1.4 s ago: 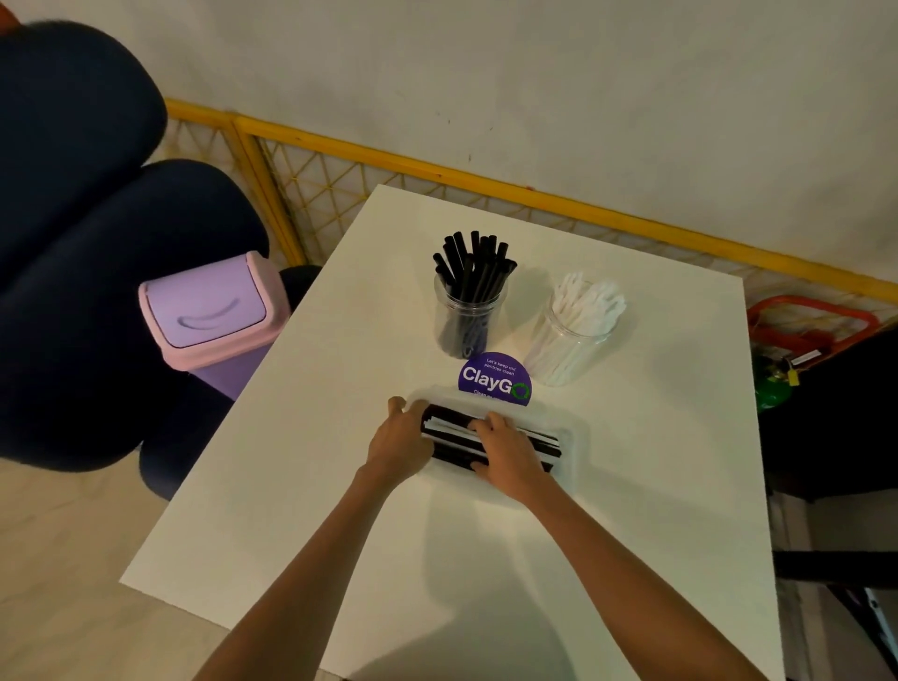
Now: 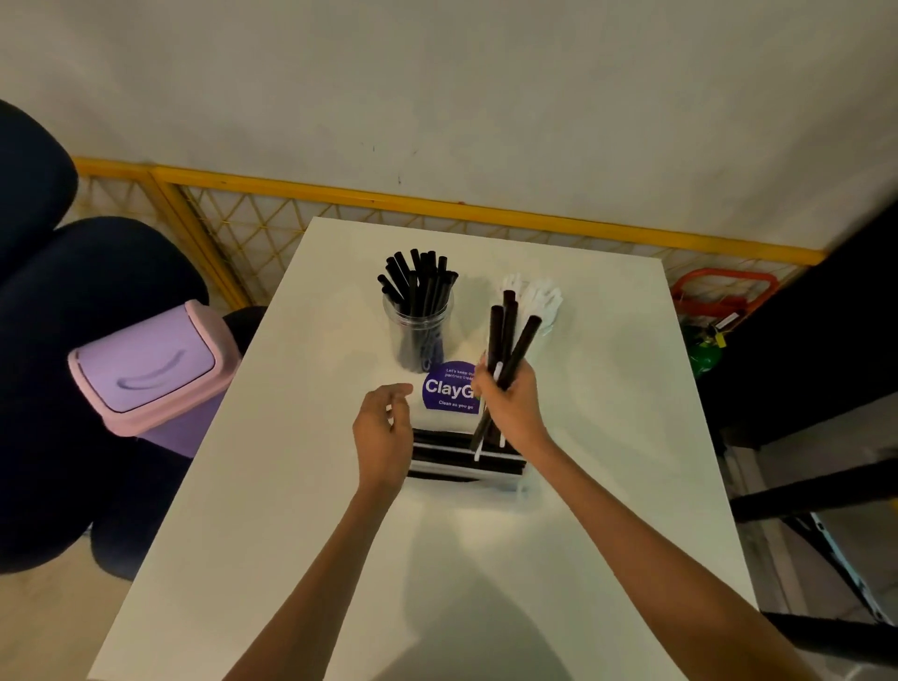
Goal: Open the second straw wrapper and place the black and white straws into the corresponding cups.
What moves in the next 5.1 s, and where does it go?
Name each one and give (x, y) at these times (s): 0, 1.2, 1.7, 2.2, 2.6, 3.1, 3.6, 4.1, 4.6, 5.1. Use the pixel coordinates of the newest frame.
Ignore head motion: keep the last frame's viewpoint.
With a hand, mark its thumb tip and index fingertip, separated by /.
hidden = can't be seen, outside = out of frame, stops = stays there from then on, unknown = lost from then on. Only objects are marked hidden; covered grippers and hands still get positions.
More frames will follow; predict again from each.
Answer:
bundle of black and white straws: (501, 374) (542, 349) (564, 388) (597, 383) (610, 370) (607, 363) (591, 360) (589, 365) (589, 358) (553, 361)
small bunch of white straws: hidden hidden hidden (575, 388) (563, 331) (509, 255) (538, 285) hidden hidden hidden
black straw: hidden hidden hidden hidden hidden hidden hidden hidden (575, 342) (510, 327)
left hand: (393, 394)/(406, 386) (502, 393)/(521, 382) (545, 346)/(544, 355) (575, 344)/(572, 352) (550, 285)/(549, 292) (503, 226)/(488, 215) (540, 277)/(536, 216) (538, 296)/(539, 252) (556, 284)/(552, 270) (507, 272)/(503, 279)
right hand: (476, 368)/(477, 363) (502, 357)/(507, 355) (536, 389)/(532, 397) (575, 381)/(558, 388) (581, 370)/(571, 375) (575, 362)/(576, 370) (561, 355)/(558, 366) (565, 357)/(552, 364) (564, 356)/(552, 354) (525, 359)/(505, 366)

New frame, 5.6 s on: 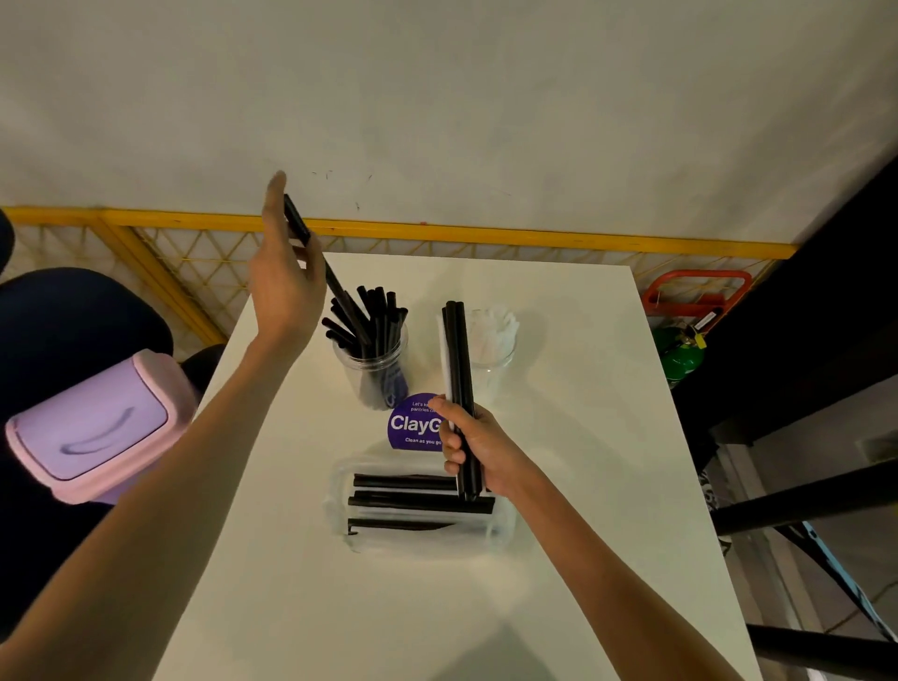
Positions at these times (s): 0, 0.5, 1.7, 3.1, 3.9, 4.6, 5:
bundle of black and white straws: (460, 399) (455, 394) (461, 408) (455, 405) (504, 420) (544, 411) (534, 404)
small bunch of white straws: hidden hidden hidden (446, 406) (485, 409) (451, 283) (481, 309)
left hand: (311, 233)/(271, 175) (360, 321)/(361, 303) (434, 353)/(431, 359) (369, 327)/(363, 303) (482, 376)/(480, 375) (438, 243)/(427, 237) (486, 292)/(488, 241)
right hand: (428, 404)/(437, 418) (443, 378)/(420, 402) (443, 394)/(427, 420) (440, 391)/(417, 399) (486, 410)/(467, 419) (524, 404)/(506, 401) (535, 383)/(497, 399)

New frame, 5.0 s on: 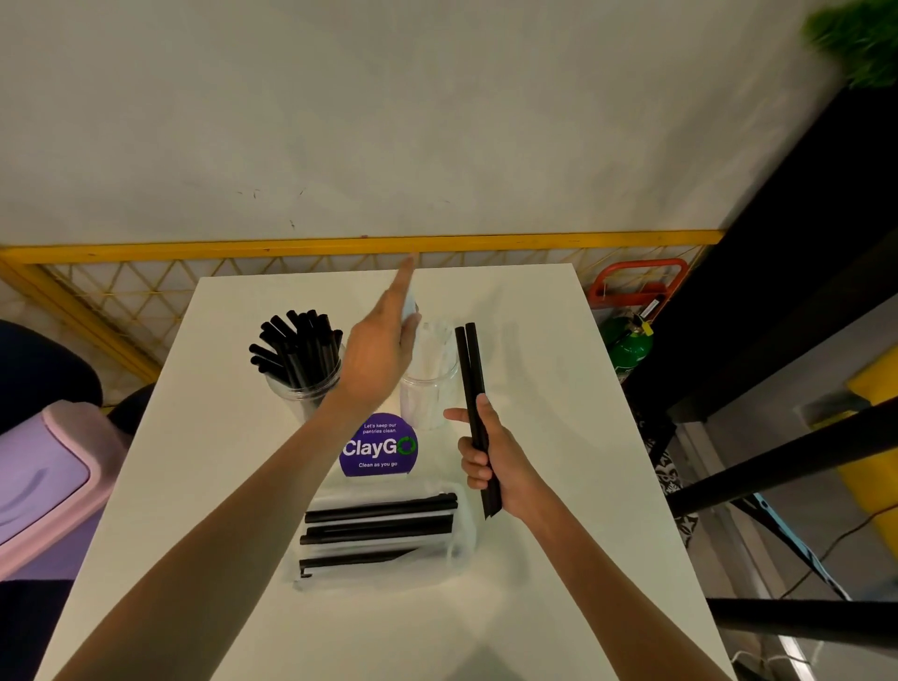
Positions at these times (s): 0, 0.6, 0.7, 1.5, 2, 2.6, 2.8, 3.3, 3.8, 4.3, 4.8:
bundle of black and white straws: (478, 417) (469, 417) (465, 417) (378, 446) hidden hidden hidden hidden hidden hidden hidden
small bunch of black straws: hidden hidden hidden hidden (289, 357) (263, 319) (284, 348) hidden hidden hidden hidden
thin white straw: hidden hidden hidden hidden (376, 445) (367, 440) (365, 439) (372, 437) (387, 439) (398, 384) (396, 310)
left hand: (417, 307)/(411, 255) (430, 370)/(423, 337) (435, 376)/(420, 332) (369, 389)/(361, 404) (265, 317)/(251, 310) (257, 281)/(218, 219) (280, 317)/(253, 270) (308, 372)/(300, 337) (325, 362)/(317, 330) (390, 340)/(375, 311) (388, 260)/(378, 221)
right hand: (477, 395)/(441, 415) (476, 392)/(438, 422) (472, 392)/(434, 421) (379, 422)/(344, 449) (361, 424)/(330, 444) (360, 422)/(337, 448) (359, 423)/(341, 452) (364, 420)/(340, 438) (379, 421)/(351, 438) (409, 419)/(390, 441) (439, 403)/(413, 422)

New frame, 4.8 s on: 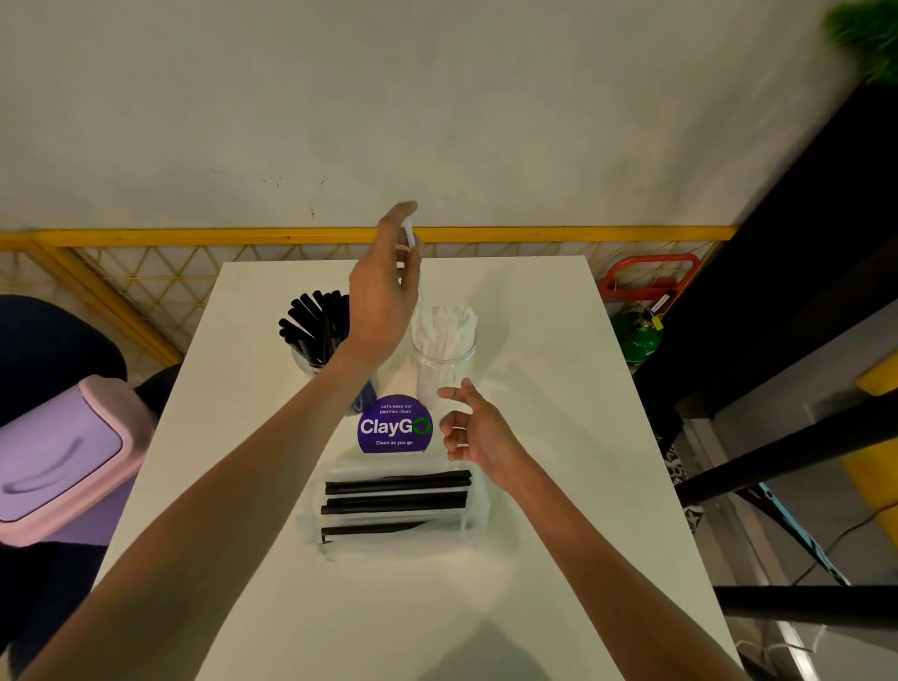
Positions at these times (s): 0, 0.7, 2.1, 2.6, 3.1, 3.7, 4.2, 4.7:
bundle of black and white straws: hidden hidden (398, 487) (399, 495) (395, 500) (401, 504) (397, 495) (389, 413)
left hand: (415, 240)/(407, 203) (432, 359)/(441, 346) (327, 507)/(319, 474) (325, 512)/(315, 484) (316, 514)/(313, 493) (319, 518)/(315, 497) (304, 502)/(314, 494) (306, 459)/(326, 443)
right hand: (458, 380)/(433, 397) (464, 376)/(439, 389) (379, 511)/(379, 468) (385, 517)/(383, 477) (375, 527)/(374, 499) (379, 523)/(381, 501) (371, 512)/(374, 479) (363, 398)/(363, 384)

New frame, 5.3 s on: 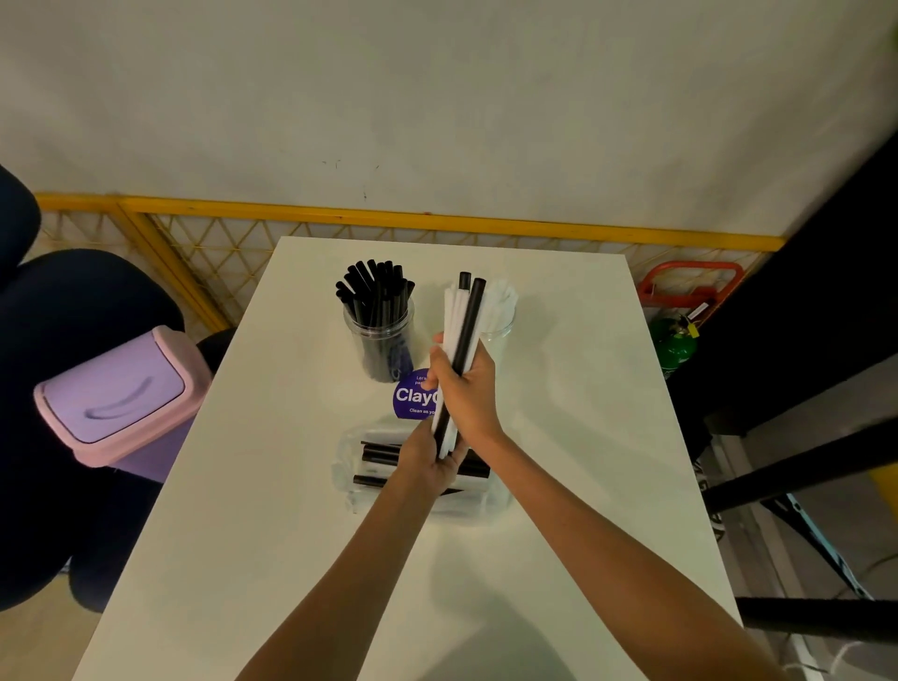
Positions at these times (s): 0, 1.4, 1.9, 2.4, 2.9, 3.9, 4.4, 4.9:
bundle of black and white straws: (457, 365) (525, 364) (539, 370) (555, 358) (555, 349) (550, 343) (544, 341) (518, 344)
small bunch of white straws: hidden (510, 354) (513, 357) (494, 283) (482, 260) hidden hidden hidden
left hand: (444, 412)/(456, 407) (513, 314)/(506, 322) (514, 326)/(512, 326) (484, 242)/(484, 240) (485, 223)/(472, 191) (497, 299)/(508, 287) (514, 313)/(503, 291) (508, 300)/(495, 315)
right hand: (435, 349)/(436, 340) (506, 359)/(494, 370) (519, 364)/(506, 378) (533, 360)/(526, 370) (532, 352)/(528, 362) (525, 345)/(520, 354) (533, 330)/(512, 349) (505, 333)/(486, 353)

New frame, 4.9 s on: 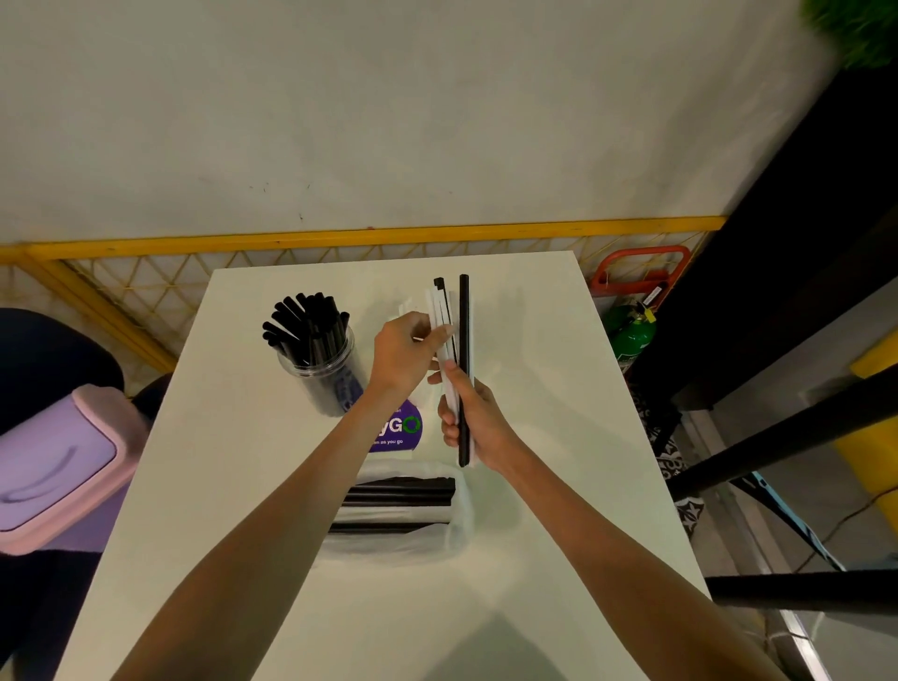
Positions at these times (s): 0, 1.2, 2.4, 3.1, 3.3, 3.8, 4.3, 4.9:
bundle of black and white straws: (460, 371) (487, 367) (475, 368) (425, 379) (405, 384) (383, 385) (367, 382) (361, 381)
small bunch of white straws: (445, 358) (396, 271) hidden hidden hidden hidden hidden hidden
black straw: hidden (479, 360) (467, 365) (407, 368) (374, 346) (242, 281) (263, 309) hidden
left hand: (445, 325)/(435, 340) (390, 238)/(377, 227) (441, 344)/(433, 315) (400, 318)/(388, 337) (362, 290)/(359, 307) (211, 231)/(176, 197) (247, 265)/(224, 221) (298, 342)/(305, 321)
right hand: (445, 362)/(427, 384) (465, 368)/(457, 381) (453, 371)/(443, 381) (398, 386)/(383, 399) (377, 393)/(365, 410) (359, 393)/(349, 408) (348, 380)/(338, 403) (366, 363)/(338, 403)

